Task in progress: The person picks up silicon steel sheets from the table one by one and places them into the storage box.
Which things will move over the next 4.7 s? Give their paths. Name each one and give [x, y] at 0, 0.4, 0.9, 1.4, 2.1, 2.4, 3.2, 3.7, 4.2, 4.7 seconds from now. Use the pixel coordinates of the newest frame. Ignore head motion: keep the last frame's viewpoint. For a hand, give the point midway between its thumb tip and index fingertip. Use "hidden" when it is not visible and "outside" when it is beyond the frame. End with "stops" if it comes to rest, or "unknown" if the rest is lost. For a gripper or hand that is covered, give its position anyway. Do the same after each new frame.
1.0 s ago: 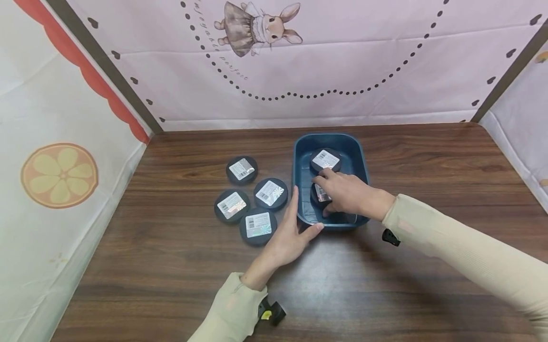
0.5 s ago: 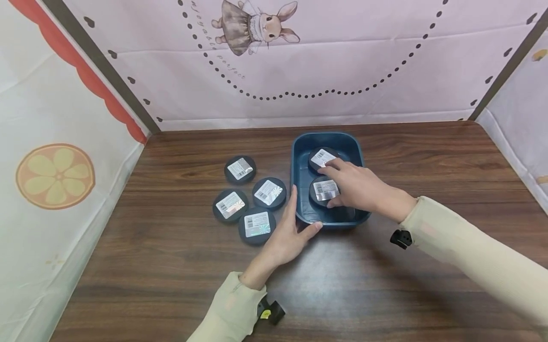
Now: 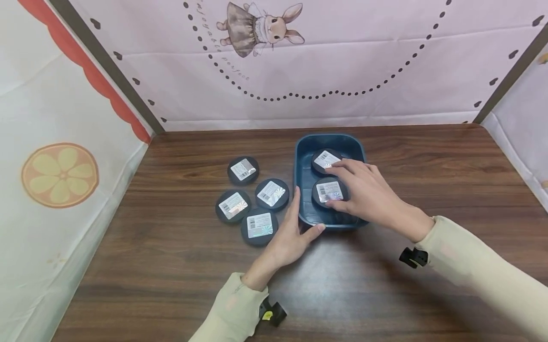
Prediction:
right hand: [316, 186] [319, 194] [324, 205] [334, 208] [343, 203] [349, 200] [349, 200] unknown

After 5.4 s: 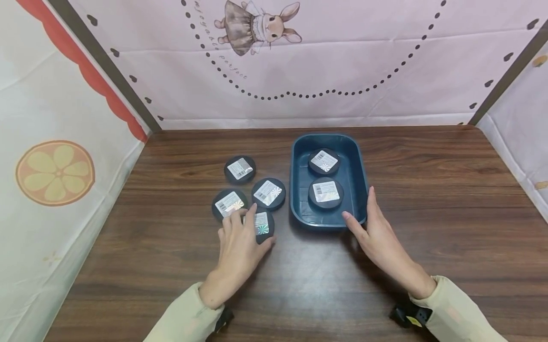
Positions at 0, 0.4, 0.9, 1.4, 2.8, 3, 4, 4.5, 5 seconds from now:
black round disc with white label: [257, 226] [257, 226] [257, 225] [257, 225] [262, 218] [264, 217] [268, 201] [280, 198] [288, 190]
left hand: [253, 222] [252, 221] [251, 221] [250, 222] [257, 215] [258, 214] [263, 200] [274, 196] [282, 188]

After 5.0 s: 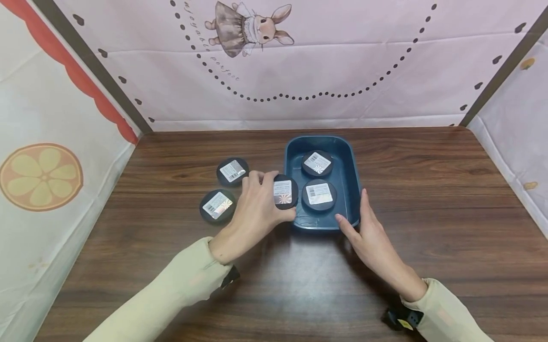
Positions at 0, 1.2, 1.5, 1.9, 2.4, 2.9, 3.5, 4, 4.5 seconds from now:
black round disc with white label: [281, 193] [293, 191] [295, 185] [301, 182] [304, 180] [308, 169] [313, 166] [315, 162] [318, 157]
left hand: [275, 191] [286, 189] [290, 183] [294, 181] [298, 178] [301, 167] [305, 164] [308, 163] [311, 159]

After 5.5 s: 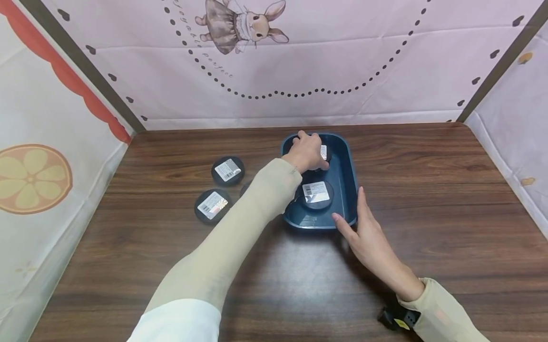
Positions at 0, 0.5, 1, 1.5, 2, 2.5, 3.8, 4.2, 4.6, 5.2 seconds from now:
left hand: [310, 154] [311, 157] [309, 156] [311, 155] [317, 151] [320, 150] [311, 161] [307, 165] [303, 170] [294, 172]

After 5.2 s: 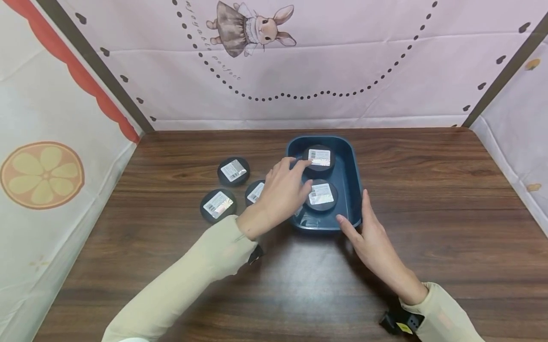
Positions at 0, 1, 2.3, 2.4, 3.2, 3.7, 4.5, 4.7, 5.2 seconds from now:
left hand: [299, 172] [269, 173] [261, 189] [262, 190] [260, 193] stops

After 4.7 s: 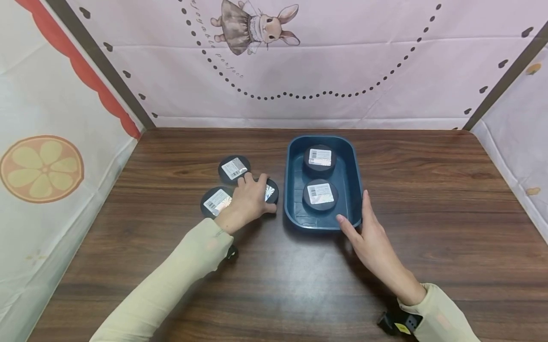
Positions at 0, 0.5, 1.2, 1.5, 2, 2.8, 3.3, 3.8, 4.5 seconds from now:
black round disc with white label: [262, 193] [261, 193] [260, 190] [262, 188] [264, 186] [283, 190] [292, 195] [304, 194] [315, 192]
left hand: [260, 193] [259, 194] [257, 189] [259, 186] [261, 184] [279, 191] [290, 195] [302, 194] [312, 192]

